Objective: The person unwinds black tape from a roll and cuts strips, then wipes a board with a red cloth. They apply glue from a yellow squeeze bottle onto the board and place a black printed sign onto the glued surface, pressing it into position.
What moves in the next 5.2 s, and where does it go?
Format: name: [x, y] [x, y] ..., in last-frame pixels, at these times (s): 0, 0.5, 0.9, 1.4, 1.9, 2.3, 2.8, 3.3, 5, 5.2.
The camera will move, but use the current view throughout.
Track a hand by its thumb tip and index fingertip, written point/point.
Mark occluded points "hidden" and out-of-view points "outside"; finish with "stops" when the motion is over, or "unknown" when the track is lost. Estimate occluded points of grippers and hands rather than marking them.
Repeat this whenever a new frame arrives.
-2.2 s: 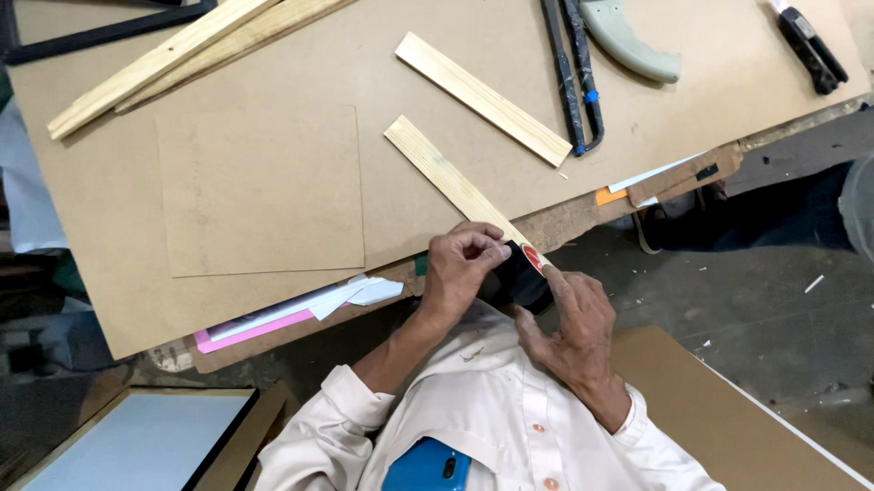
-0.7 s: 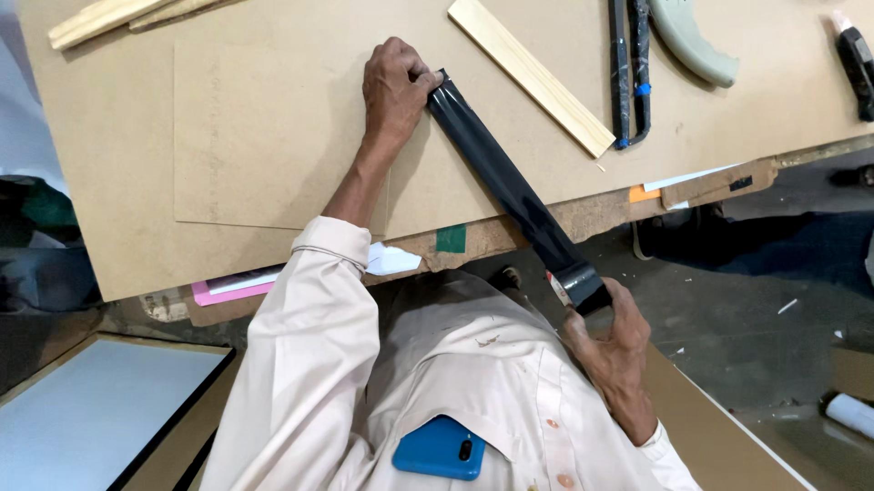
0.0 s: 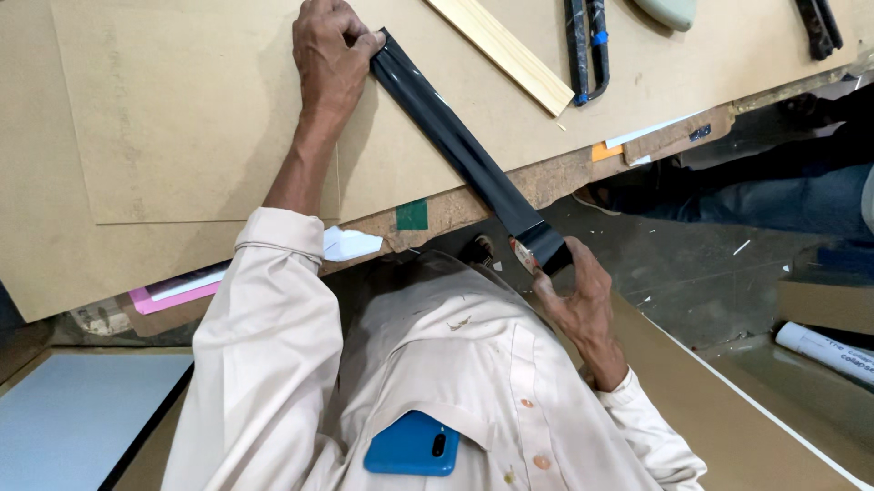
black tape roll: [541, 250] [524, 244] [523, 237] [524, 243] [523, 232] [519, 232] [515, 234] [508, 242] [514, 283] [516, 282]
left hand: [387, 28]/[367, 37] [392, 32]/[373, 23] [369, 8]/outside [499, 241]/[507, 181] [430, 100]/[408, 21] [463, 143]/[455, 67] [505, 242]/[518, 172] [490, 254]/[507, 189] [528, 305]/[555, 301] [535, 301]/[545, 304]
right hand: [541, 275]/[558, 241] [523, 260]/[520, 216] [522, 262]/[520, 213] [524, 266]/[520, 217] [522, 260]/[519, 208] [523, 257]/[517, 205] [515, 263]/[509, 208] [513, 273]/[554, 222] [613, 161]/[595, 110] [742, 146]/[776, 141]

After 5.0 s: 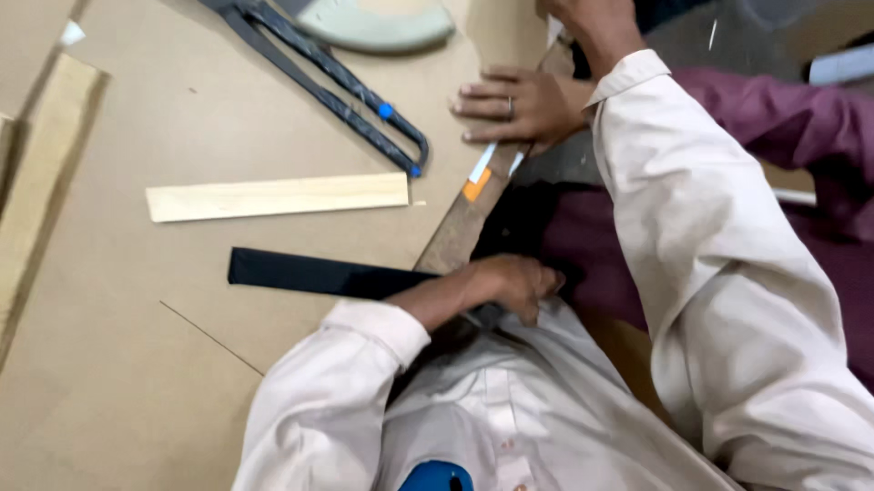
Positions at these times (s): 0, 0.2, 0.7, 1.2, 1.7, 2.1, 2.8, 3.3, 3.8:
black tape roll: [505, 306] [506, 305] [498, 306] [542, 272] [535, 193] [387, 161] [118, 102] stops
short wooden strip with black tape: [348, 280] [348, 280] [348, 280] [348, 280] [348, 280] [348, 280] [358, 260] [367, 255] [382, 267]
black utility knife: hidden hidden [483, 369] [485, 373] [581, 336] [394, 36] [285, 54] stops
left hand: [529, 322]/[552, 291] [531, 314]/[545, 302] [513, 303]/[529, 296] [544, 275]/[555, 269] [501, 222]/[525, 210] [220, 157]/[146, 86] [381, 294]/[329, 237] [381, 291]/[327, 234] [301, 277]/[225, 255]
right hand: [495, 168]/[439, 150] [578, 125]/[604, 98] [491, 381]/[505, 346] [494, 388]/[503, 370] [555, 363]/[570, 327] [445, 164]/[462, 101] [460, 265]/[427, 246] [471, 266]/[472, 251] [490, 281]/[497, 255]

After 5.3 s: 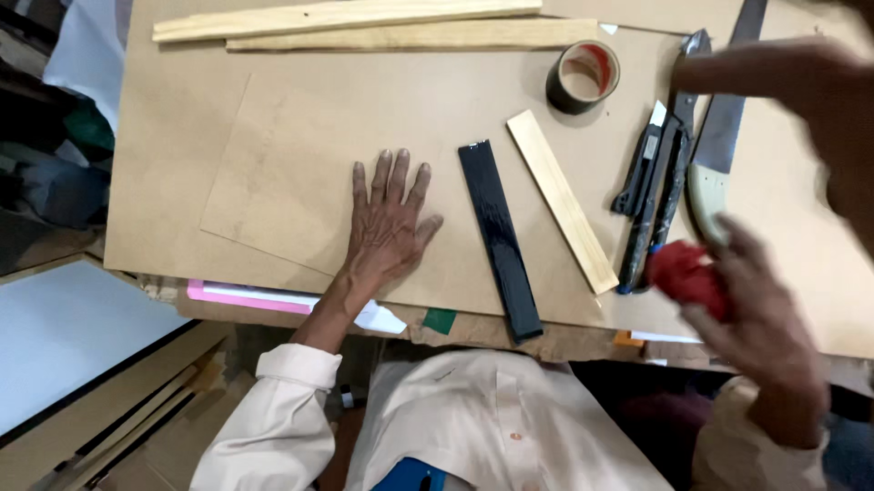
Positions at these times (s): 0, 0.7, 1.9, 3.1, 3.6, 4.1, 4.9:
red cloth: [690, 277] [462, 405] [471, 385] [493, 157] [515, 237] [509, 183] [490, 202]
left hand: [436, 210]/[423, 156] [413, 278]/[406, 249] [434, 308]/[435, 290] [507, 363]/[511, 309] [511, 370]/[515, 331] [515, 341]/[510, 308] [526, 349]/[528, 278]
right hand: [667, 300]/[689, 258] [458, 431]/[445, 387] [470, 395]/[461, 368] [477, 194]/[487, 173] [482, 215]/[495, 189] [487, 191]/[499, 175] [477, 199]/[492, 183]

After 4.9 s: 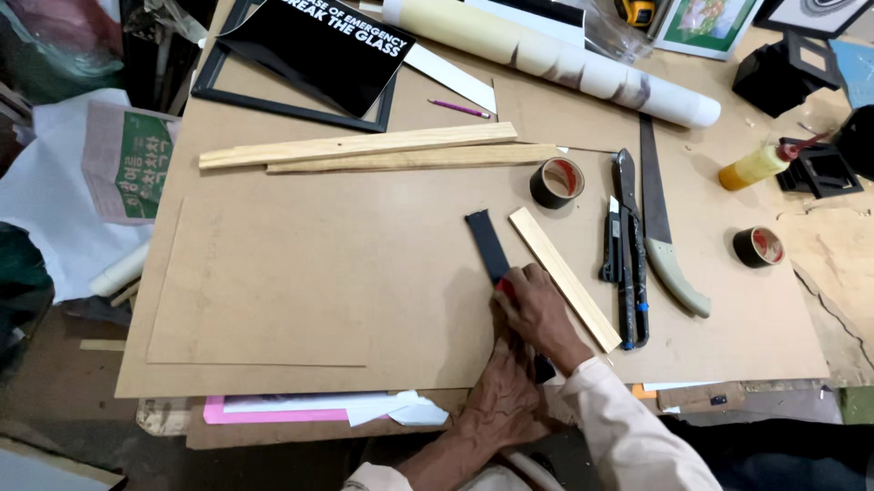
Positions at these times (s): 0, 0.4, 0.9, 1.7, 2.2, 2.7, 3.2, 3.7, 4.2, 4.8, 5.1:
short wooden strip with black tape: [500, 273] [500, 273] [500, 273] [499, 303] [515, 327] [529, 286] [529, 286] [566, 357] [553, 392] [534, 410] [506, 394]
red cloth: [511, 288] [485, 281] [472, 261] [514, 324] outside [499, 309] [520, 373] outside [518, 457] outside [494, 487]
left hand: [556, 428]/[538, 357] [533, 446]/[513, 394] [552, 448]/[550, 381] [483, 290]/[487, 260] [461, 271]/[476, 244] [446, 273]/[464, 233] [443, 269]/[456, 237] [480, 351]/[492, 307] [460, 402]/[475, 341] [461, 406]/[480, 339] [466, 400]/[484, 330]
right hand: [496, 288]/[506, 273] [465, 289]/[474, 270] [458, 261]/[467, 245] [491, 345]/[498, 319] outside [479, 299]/[492, 279] [512, 389]/[531, 361] outside [522, 459]/[541, 450] [546, 490]/[533, 474] [546, 466]/[521, 444]

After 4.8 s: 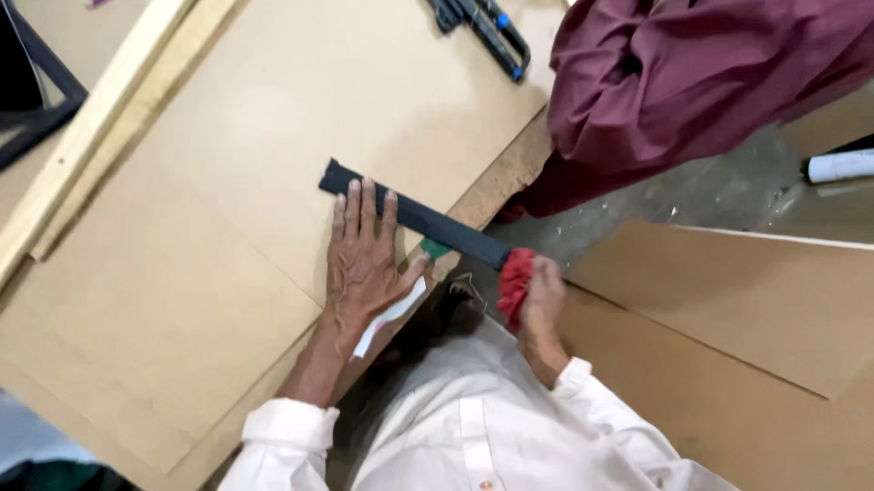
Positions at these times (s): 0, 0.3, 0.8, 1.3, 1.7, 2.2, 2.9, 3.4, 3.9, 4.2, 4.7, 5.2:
short wooden strip with black tape: [423, 221] [403, 224] [319, 264] [269, 414] [317, 364] [273, 301] [312, 182] [324, 171] stops
red cloth: [516, 285] [502, 277] [474, 302] [338, 210] [400, 249] [452, 337] [427, 322] [351, 187] [350, 198] [294, 117] [344, 189] [373, 246]
left hand: [423, 254]/[387, 190] [423, 246]/[383, 179] [356, 215]/[357, 212] [338, 309]/[342, 305] [336, 362]/[341, 360] [276, 262]/[300, 265] [392, 269]/[354, 229] [407, 287]/[375, 253] [414, 291]/[381, 253] [416, 288]/[377, 247] [403, 290]/[372, 248] [322, 151]/[327, 131]
right hand: [539, 244]/[521, 243] [524, 229]/[495, 233] [469, 274]/[460, 278] [318, 254]/[294, 216] [353, 219]/[363, 247] [434, 314]/[418, 303] [419, 317]/[409, 295] [347, 205]/[324, 184] [341, 205]/[304, 186] [296, 158]/[272, 144] [326, 202]/[299, 185] [374, 279]/[346, 255]

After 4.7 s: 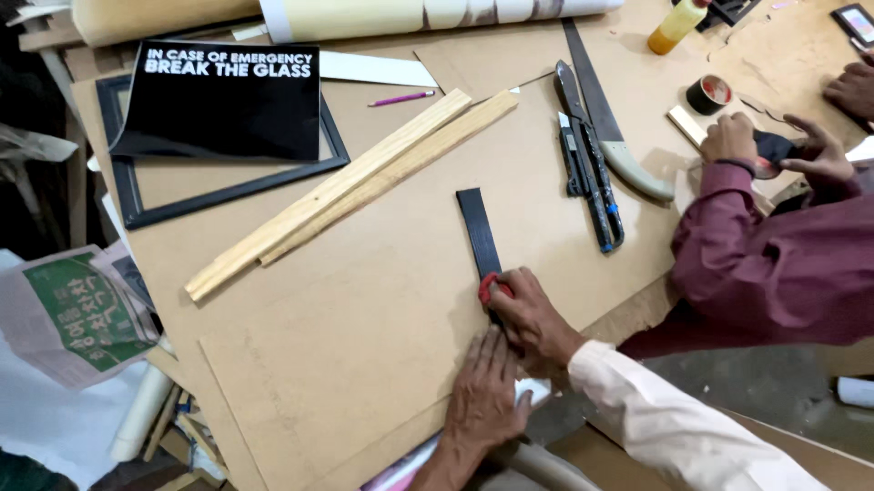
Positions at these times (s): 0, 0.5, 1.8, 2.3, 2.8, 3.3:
short wooden strip with black tape: [489, 267] [489, 267] [489, 267] [489, 267] [493, 256] [506, 231]
red cloth: [493, 289] [508, 345] [522, 127] stops
thin brown rectangular board: [325, 379] [325, 379] [325, 379] [355, 376] [367, 356] [367, 356]
left hand: [530, 395]/[511, 348] [496, 256]/[501, 241] [320, 400]/[255, 417] [271, 403]/[247, 388] [309, 364]/[264, 350] [271, 157]/[233, 137]
right hand: [490, 297]/[476, 277] [512, 377]/[499, 348] [470, 361]/[479, 308] [471, 355]/[472, 317] [504, 289]/[521, 244] [515, 261]/[548, 219]

